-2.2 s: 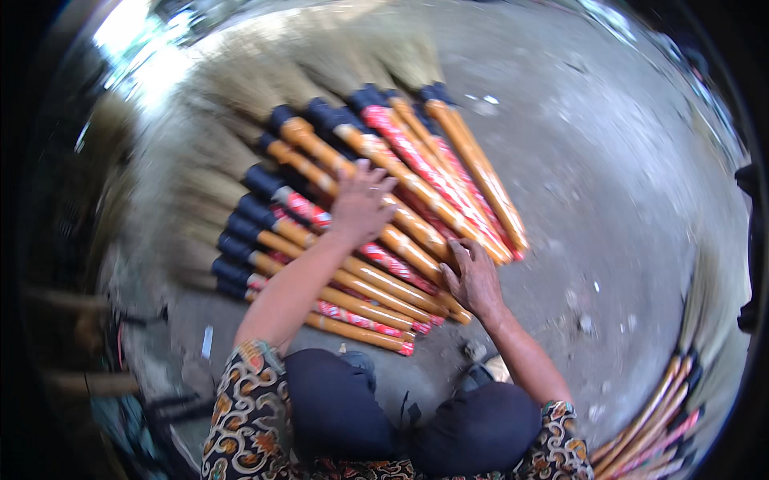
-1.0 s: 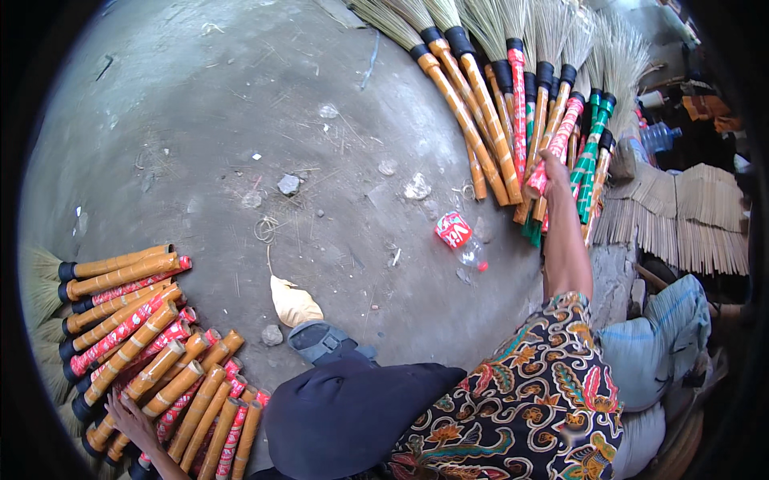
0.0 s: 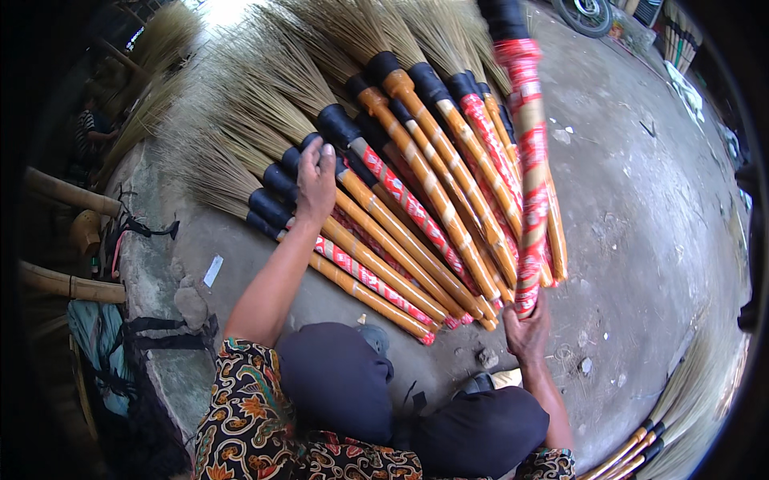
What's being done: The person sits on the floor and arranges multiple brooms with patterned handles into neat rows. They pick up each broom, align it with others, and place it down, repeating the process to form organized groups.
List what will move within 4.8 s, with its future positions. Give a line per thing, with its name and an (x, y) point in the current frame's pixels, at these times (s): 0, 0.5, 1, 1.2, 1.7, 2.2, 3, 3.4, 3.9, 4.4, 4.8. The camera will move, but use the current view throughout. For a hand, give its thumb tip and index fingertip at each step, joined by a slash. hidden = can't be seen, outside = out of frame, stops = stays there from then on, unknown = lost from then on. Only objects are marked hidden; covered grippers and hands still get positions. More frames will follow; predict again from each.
broom with red patterned handle: (524, 90) (367, 155) (358, 143) (363, 167) (346, 141) stops
broom with green handle: outside outside outside outside outside outside outside outside (649, 478) (512, 93) (364, 102)
left hand: (331, 148)/(321, 139) (363, 124)/(324, 103) (383, 160)/(336, 134) (384, 161)/(343, 138) (429, 163)/(401, 132) (426, 166)/(398, 135) (409, 165)/(377, 140) (380, 161)/(354, 143) (385, 183)/(357, 169) (379, 172)/(350, 165) (421, 167)/(389, 131)
right hand: (513, 304)/(528, 290) (453, 299)/(462, 255) (440, 282)/(453, 242) (513, 308)/(528, 283) outside outside outside outside (602, 454)/(599, 454) (512, 280)/(530, 265) (456, 249)/(468, 222)

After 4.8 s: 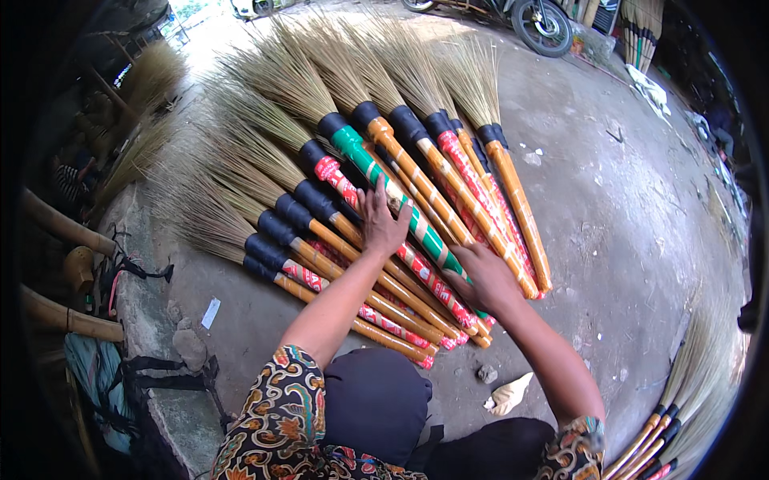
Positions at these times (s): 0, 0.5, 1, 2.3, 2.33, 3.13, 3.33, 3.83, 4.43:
broom with green handle: (357, 150) (365, 176) (366, 165) stops
broom with orange striped handle: (649, 449) (649, 449) (648, 448) (326, 240) (324, 237) (323, 249) stops
broom with orange striped handle: (644, 429) (644, 429) (644, 429) hidden hidden (645, 430) (650, 422) (664, 314) (333, 222)
left hand: (411, 206)/(379, 175) (386, 198)/(363, 171) (407, 200)/(368, 175) (323, 205)/(283, 202) (319, 210)/(280, 205) (327, 226)/(313, 220) (323, 227)/(310, 221) (313, 233)/(296, 233) (290, 216)/(287, 224)
right hand: (450, 277)/(458, 251) (592, 459)/(599, 472) outside (526, 328)/(542, 302) (547, 336)/(563, 315) outside (587, 475)/(586, 479) (587, 435)/(581, 441) (463, 342)/(478, 328)

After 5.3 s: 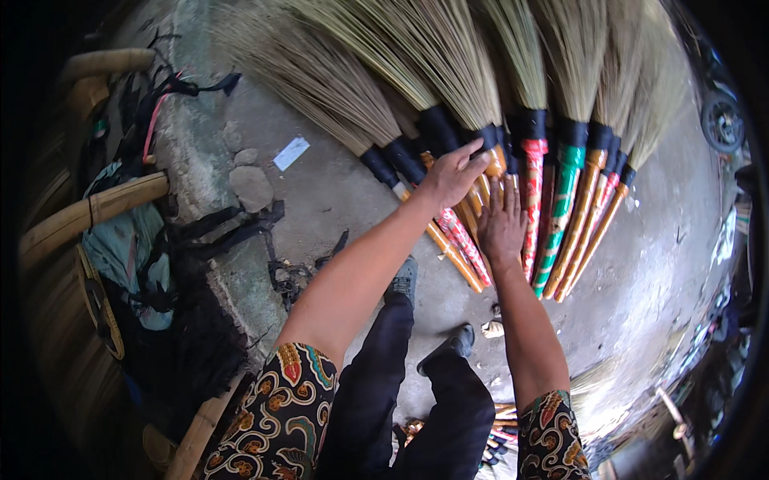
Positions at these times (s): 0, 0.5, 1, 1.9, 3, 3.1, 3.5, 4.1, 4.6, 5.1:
bundle of grass brooms: (505, 144) (505, 144) (491, 150) (495, 73) (544, 58) (543, 53) (519, 128) stops
black tying strap: hidden hidden hidden (318, 50) (318, 50) (318, 50) (324, 49) (263, 73) hidden outside
left hand: (480, 159)/(473, 143) (308, 154)/(309, 166) (330, 106)/(332, 108) (363, 48)/(376, 51) (411, 54)/(413, 52) (404, 55)/(407, 54) (315, 64)/(305, 60) (275, 313)/(270, 311) (229, 415)/(238, 421) (422, 159)/(386, 153)
right hand: (486, 211)/(496, 181) (486, 208)/(505, 180) (481, 219)/(505, 195) (352, 112)/(354, 108) (354, 161)/(359, 140) (339, 129)/(349, 120) (359, 73)/(355, 73) (294, 87)/(292, 78) unknown

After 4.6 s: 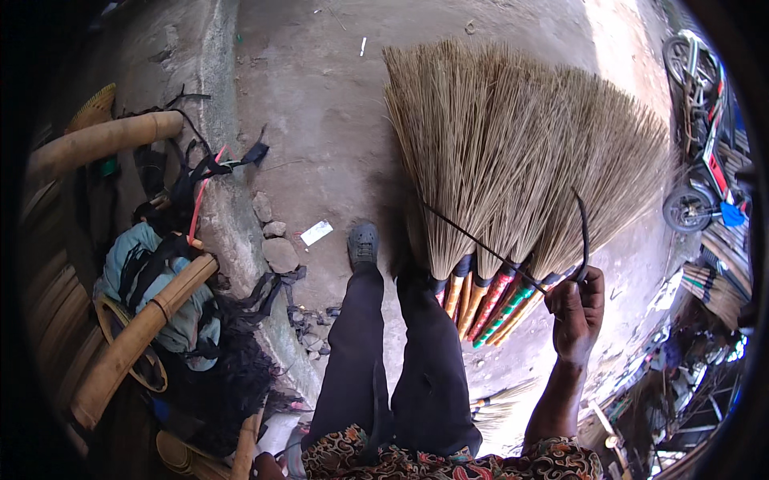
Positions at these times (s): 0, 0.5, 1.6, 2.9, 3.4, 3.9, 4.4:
broom with green handle: (520, 295) (520, 295) (520, 295) (520, 295) (506, 300) (488, 302) (497, 306)
bundle of grass brooms: (499, 234) (499, 234) (499, 234) (499, 234) (512, 245) (482, 247) (493, 242)
black tying strap: (505, 258) (507, 298) (485, 311) (422, 240) hidden hidden hidden
left hand: (271, 427)/(275, 429) (428, 288)/(400, 266) (394, 220)/(398, 215) (436, 254)/(428, 257) (414, 228)/(400, 222) (414, 222)/(397, 217) (414, 230)/(392, 225)
right hand: (571, 283)/(570, 274) (553, 318)/(553, 311) (570, 359)/(568, 354) (605, 298)/(594, 294) (595, 245)/(583, 247) (572, 233)/(556, 230) (572, 235)/(557, 237)

